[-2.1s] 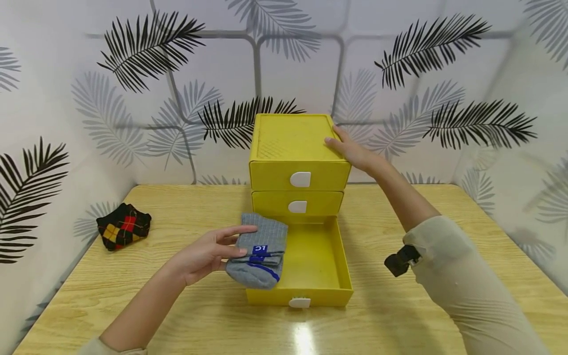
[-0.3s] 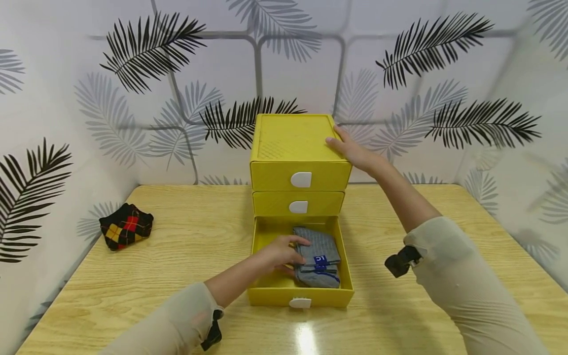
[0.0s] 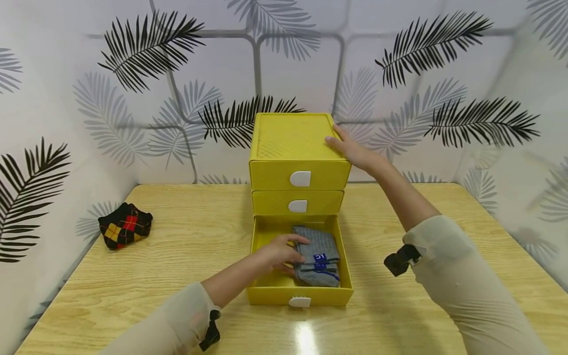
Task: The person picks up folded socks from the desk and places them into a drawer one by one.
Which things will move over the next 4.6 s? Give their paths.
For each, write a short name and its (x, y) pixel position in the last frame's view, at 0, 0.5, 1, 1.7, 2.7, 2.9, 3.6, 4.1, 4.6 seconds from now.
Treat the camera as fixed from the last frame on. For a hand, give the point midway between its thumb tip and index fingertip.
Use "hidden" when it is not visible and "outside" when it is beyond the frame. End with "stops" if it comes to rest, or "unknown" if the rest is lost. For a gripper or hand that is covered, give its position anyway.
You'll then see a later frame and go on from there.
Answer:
folded black argyle socks: (124, 226) (124, 226) (124, 226) (148, 220) (182, 230) (189, 231) (192, 236) (198, 239) (203, 234)
left hand: (305, 245) (263, 214) (169, 203) (175, 216) (194, 216) (192, 219) (205, 230) (210, 230) (213, 223)

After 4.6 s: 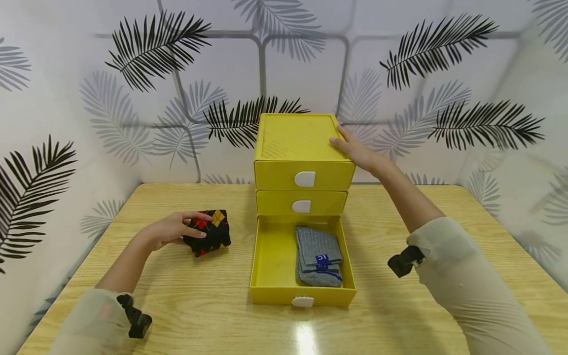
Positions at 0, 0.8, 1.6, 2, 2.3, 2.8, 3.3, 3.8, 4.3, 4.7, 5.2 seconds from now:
folded gray socks with blue logo: (319, 257) (319, 257) (319, 257) (319, 257) (319, 257) (319, 257) (319, 257) (320, 256) (319, 241) (319, 234) (319, 227)
folded black argyle socks: (207, 233) (241, 239) (283, 255) (286, 259) (285, 259) (281, 260) (281, 260) (281, 261) (281, 245) (282, 238) (282, 229)
yellow drawer with white tab: (303, 266) (303, 266) (303, 266) (303, 266) (303, 266) (303, 266) (303, 266) (302, 264) (302, 251) (303, 246) (302, 238)
left hand: (217, 223) (249, 228) (287, 244) (289, 250) (287, 242) (301, 265) (318, 301) (309, 286) (309, 267) (311, 259) (309, 246)

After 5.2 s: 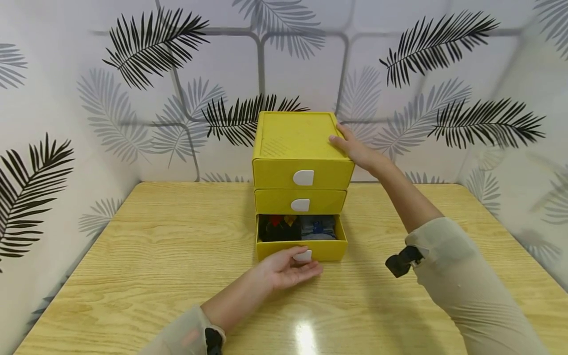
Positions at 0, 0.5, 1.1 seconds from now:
yellow drawer with white tab: (301, 237) (299, 230) (298, 224)
left hand: (308, 245) (306, 231) (305, 224)

